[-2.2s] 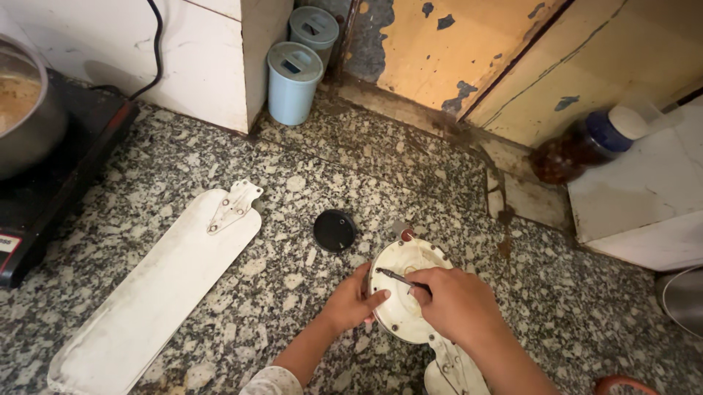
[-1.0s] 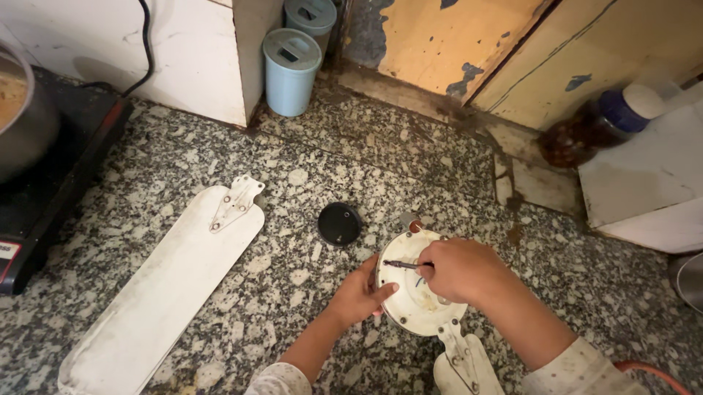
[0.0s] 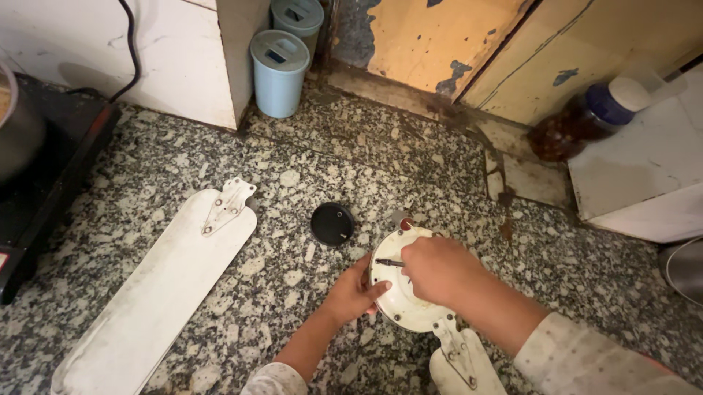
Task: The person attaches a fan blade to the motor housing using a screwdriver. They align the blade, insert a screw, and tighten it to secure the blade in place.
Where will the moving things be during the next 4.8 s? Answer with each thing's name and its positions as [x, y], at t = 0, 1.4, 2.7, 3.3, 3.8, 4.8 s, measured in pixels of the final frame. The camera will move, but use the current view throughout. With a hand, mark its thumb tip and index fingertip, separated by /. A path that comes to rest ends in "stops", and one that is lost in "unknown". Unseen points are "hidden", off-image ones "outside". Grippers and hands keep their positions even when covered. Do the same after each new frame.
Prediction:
black-handled screwdriver: [402, 264] [413, 257] [408, 256] [404, 260] [418, 258] [417, 258]
right hand: [411, 276]/[419, 273] [405, 264]/[413, 232] [410, 262]/[428, 255] [413, 259]/[434, 259] [411, 271]/[428, 250] [412, 268]/[416, 234]

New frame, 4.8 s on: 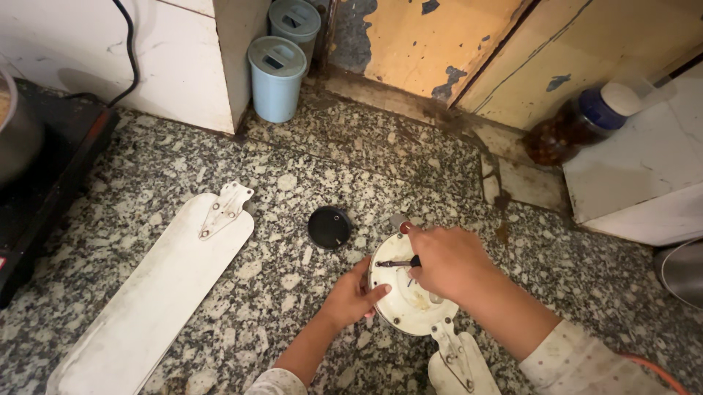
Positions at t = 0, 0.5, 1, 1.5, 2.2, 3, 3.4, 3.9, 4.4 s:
black-handled screwdriver: [413, 262] [399, 264] [411, 263] [393, 264] [396, 263] [437, 269] [465, 281] [475, 300] [398, 291]
left hand: [388, 288]/[381, 258] [388, 289]/[380, 259] [388, 289]/[380, 261] [387, 289]/[377, 260] [386, 286]/[372, 247] [363, 270]/[374, 261] [380, 261]/[376, 250] [359, 257]/[354, 251] [322, 227]/[314, 220]
right hand: [408, 273]/[412, 239] [403, 261]/[427, 264] [408, 270]/[405, 232] [401, 262]/[429, 265] [401, 259]/[427, 267] [424, 274]/[438, 262] [441, 283]/[452, 279] [434, 296]/[436, 293] [382, 299]/[375, 297]

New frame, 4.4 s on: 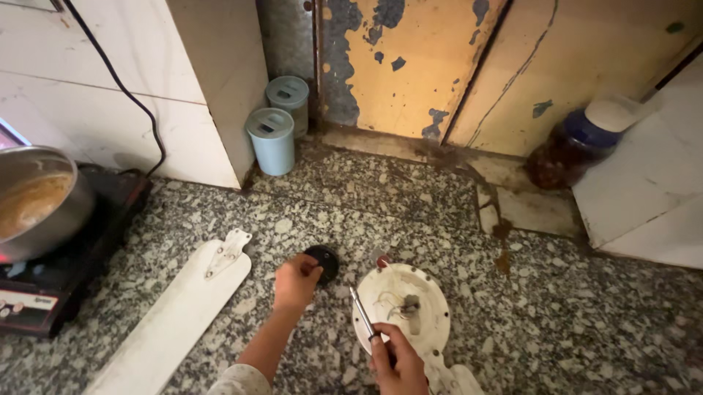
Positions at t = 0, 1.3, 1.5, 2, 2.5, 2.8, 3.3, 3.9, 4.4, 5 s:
black-handled screwdriver: [370, 329] [296, 370] stops
white fan blade: [168, 327] [150, 332] [176, 342] [245, 339] [246, 322] [251, 318] [252, 320] [255, 319] [257, 315] [250, 317]
left hand: [319, 269]/[313, 263] [205, 294]/[204, 264] [239, 332]/[251, 290] [293, 391]/[321, 300] [287, 373]/[315, 285] [283, 372]/[316, 288] [310, 369]/[333, 294] [325, 361]/[348, 302] [337, 347]/[347, 301] [344, 341]/[350, 306]
right hand: [377, 339]/[373, 337] [311, 345]/[317, 330] [341, 333]/[335, 326] [337, 344]/[333, 332] [339, 361]/[336, 370] [359, 351]/[365, 328] [356, 350]/[356, 328] [354, 353]/[366, 323] [355, 355]/[361, 328] [358, 367]/[370, 340]

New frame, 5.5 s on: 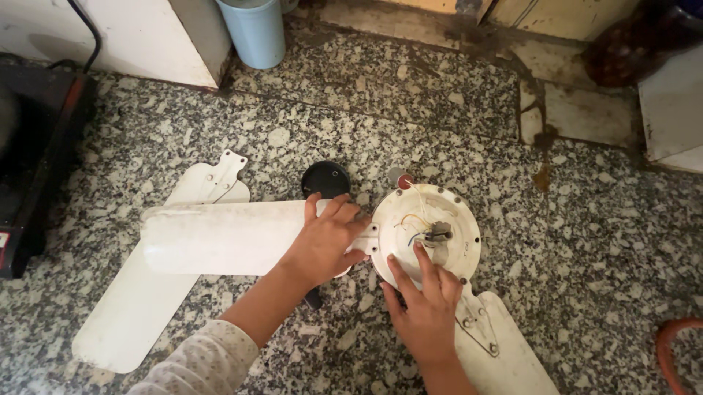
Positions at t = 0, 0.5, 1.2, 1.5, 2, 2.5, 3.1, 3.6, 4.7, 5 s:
right hand: [386, 287]/[391, 260] [386, 287]/[393, 264] [330, 180]/[326, 178] [314, 189]/[314, 181] [312, 185]/[312, 178] [379, 194]/[376, 188] [392, 232]/[387, 223] [387, 233]/[386, 224] [386, 226]/[390, 220] [385, 225]/[389, 217]

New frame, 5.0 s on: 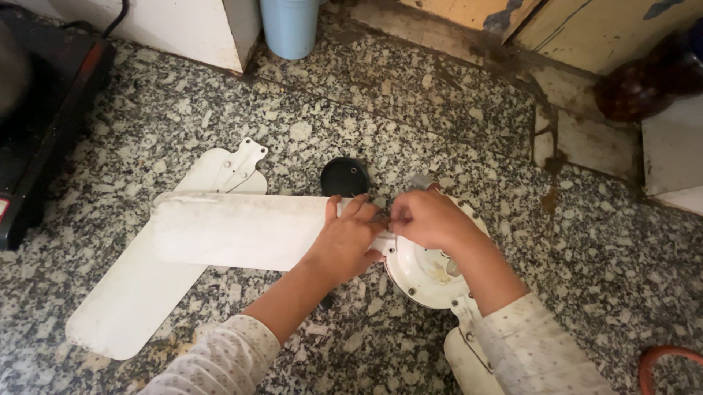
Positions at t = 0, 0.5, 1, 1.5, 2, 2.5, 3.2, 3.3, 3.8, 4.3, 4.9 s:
black-handled screwdriver: [326, 301] [326, 301] [326, 301] [326, 301] [326, 301] [326, 301] [326, 301] [326, 301] [326, 301] [326, 301] [343, 333]
right hand: [395, 229]/[399, 222] [394, 233]/[396, 225] [392, 230]/[395, 222] [402, 230]/[398, 224] [403, 230]/[399, 226] [402, 232]/[397, 227] [399, 233]/[395, 229] [397, 233]/[395, 229] [393, 230]/[394, 225] [319, 345]/[318, 310] [341, 345]/[345, 316]

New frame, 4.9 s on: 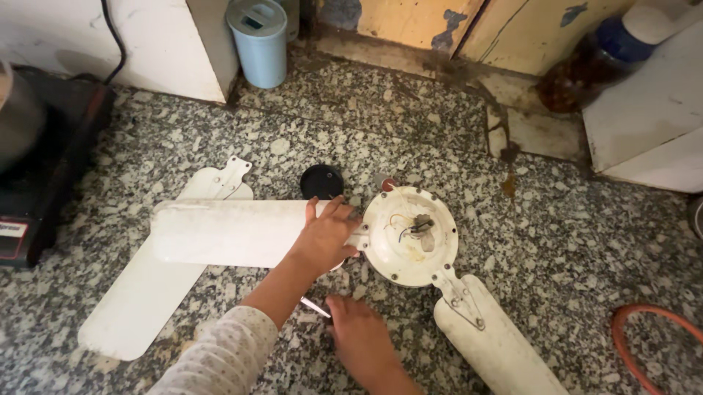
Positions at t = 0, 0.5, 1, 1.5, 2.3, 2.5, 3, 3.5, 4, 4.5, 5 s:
black-handled screwdriver: [330, 316] [416, 276] [399, 226] [395, 226] [384, 223] [378, 213] [379, 219] [376, 212] [377, 206] [381, 196] [383, 192]
left hand: [353, 255]/[358, 222] [355, 254]/[358, 221] [354, 253]/[359, 218] [353, 250]/[358, 220] [354, 250]/[360, 220] [354, 251]/[359, 221] [353, 251]/[359, 218] [360, 255]/[362, 209] [383, 225]/[383, 201] [381, 219]/[378, 192] [379, 214]/[378, 194]
right hand: [330, 329]/[331, 302] [412, 287]/[411, 261] [417, 238]/[402, 227] [414, 237]/[399, 227] [395, 226]/[386, 198] [390, 217]/[389, 204] [378, 211]/[392, 196] [366, 201]/[408, 209] [365, 214]/[361, 188] [367, 208]/[381, 193] [366, 207]/[391, 187]

